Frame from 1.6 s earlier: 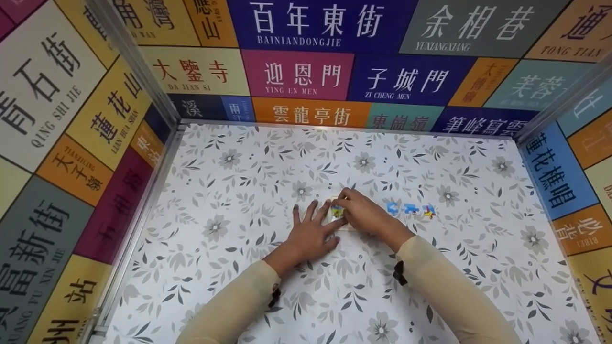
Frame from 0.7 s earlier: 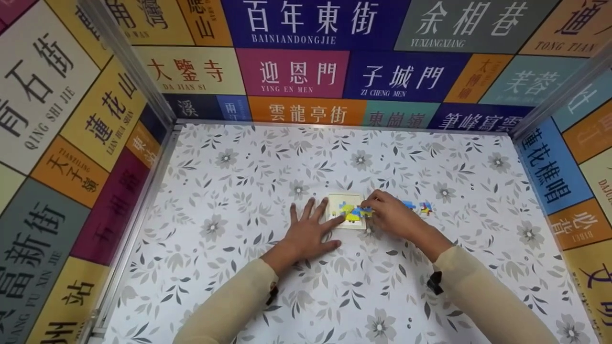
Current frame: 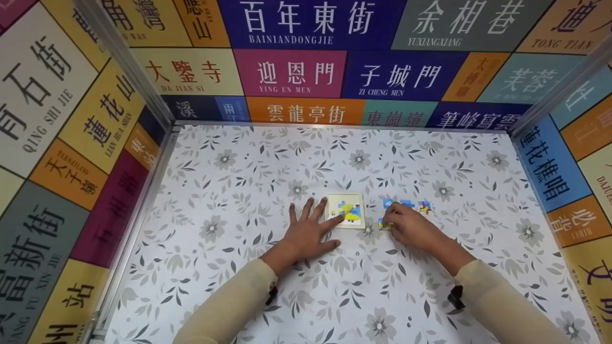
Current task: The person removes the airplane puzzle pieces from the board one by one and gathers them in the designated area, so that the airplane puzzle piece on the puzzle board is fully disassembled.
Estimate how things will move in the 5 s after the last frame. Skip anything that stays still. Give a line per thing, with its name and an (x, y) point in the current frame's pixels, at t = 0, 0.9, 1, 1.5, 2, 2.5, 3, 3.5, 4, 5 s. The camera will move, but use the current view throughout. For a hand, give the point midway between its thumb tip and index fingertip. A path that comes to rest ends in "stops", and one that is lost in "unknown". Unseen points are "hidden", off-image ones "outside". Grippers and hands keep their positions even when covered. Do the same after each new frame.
right hand: (392, 222) (396, 221) (397, 220) (397, 221) (389, 218) (370, 212) (354, 207) (349, 204) stops

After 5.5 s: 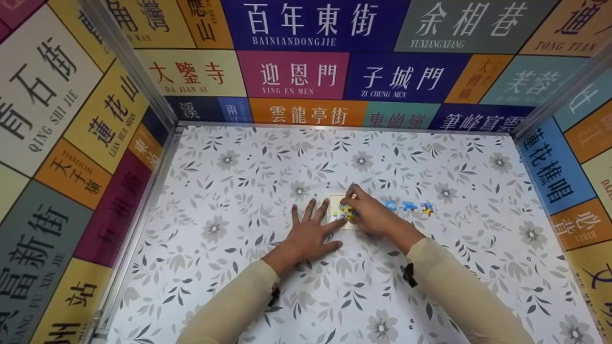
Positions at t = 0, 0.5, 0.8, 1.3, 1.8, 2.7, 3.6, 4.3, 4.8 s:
yellow center puzzle piece: (347, 210) (346, 208) (354, 206) (387, 218) (408, 226) (410, 226) (409, 224) (412, 224) (414, 223)
right hand: (350, 206) (350, 201) (359, 201) (390, 212) (414, 222) (416, 226) (407, 221) (371, 213) (359, 213)

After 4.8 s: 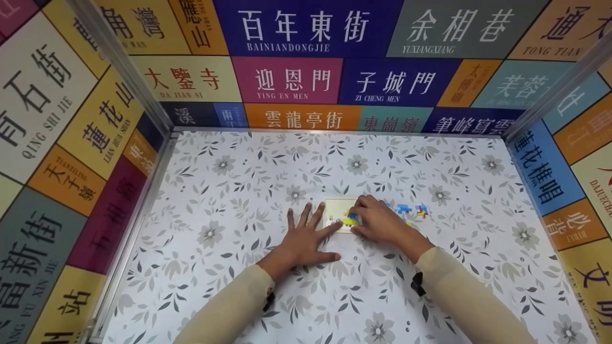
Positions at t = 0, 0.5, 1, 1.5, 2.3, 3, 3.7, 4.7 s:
blue puzzle piece with colored patches: (353, 216) (353, 216) (354, 216) (354, 216) (357, 213) (386, 222) (414, 227) (423, 225)
right hand: (355, 216) (354, 214) (355, 214) (354, 213) (360, 209) (391, 220) (417, 225) (428, 226)

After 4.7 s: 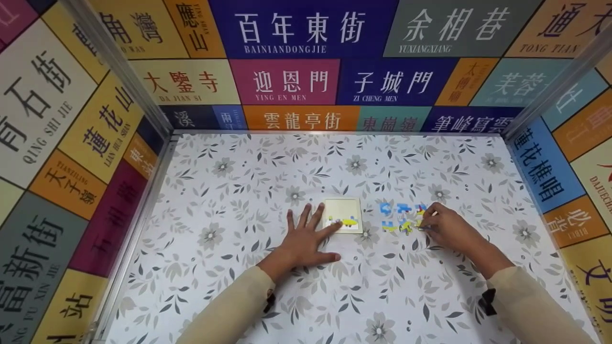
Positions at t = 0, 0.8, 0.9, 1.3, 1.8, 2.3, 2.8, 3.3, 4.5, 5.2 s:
white corner puzzle piece with red mark: (331, 223) (331, 223) (331, 223) (331, 223) (331, 223) (333, 224) (332, 224) (332, 223) (333, 220) (352, 221)
right hand: (428, 225) (420, 224) (415, 221) (382, 216) (349, 215) (338, 215) (338, 216) (336, 216) (336, 212) (358, 211)

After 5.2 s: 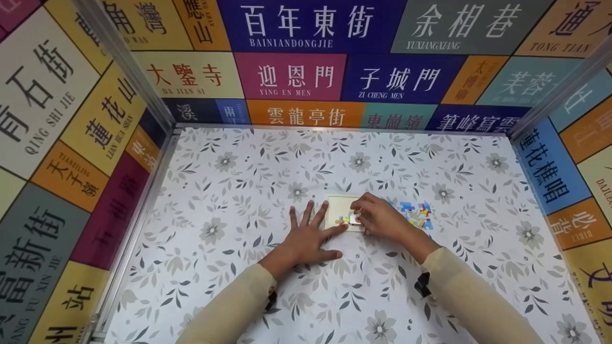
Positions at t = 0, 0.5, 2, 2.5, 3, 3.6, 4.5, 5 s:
white corner puzzle piece with red mark: (355, 219) (373, 227) (393, 244) (393, 243) (393, 244) (394, 244) hidden hidden
right hand: (361, 208) (378, 217) (398, 241) (398, 241) (398, 241) (401, 239) (375, 227) (357, 217)

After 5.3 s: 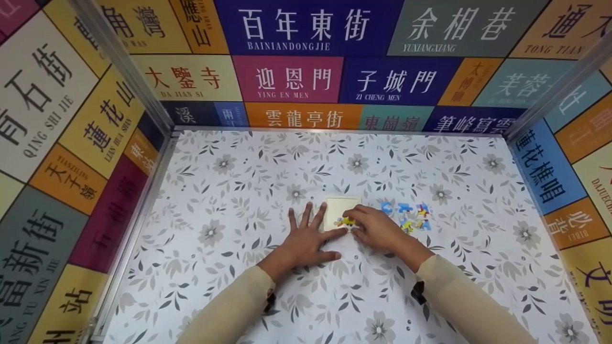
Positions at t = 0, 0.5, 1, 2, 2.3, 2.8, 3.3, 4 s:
yellow and white edge puzzle piece: (344, 223) (344, 223) (344, 222) (344, 222) (344, 222) (344, 220) (349, 219) (376, 229)
right hand: (353, 218) (348, 217) (349, 219) (352, 222) (352, 220) (350, 219) (356, 216) (384, 222)

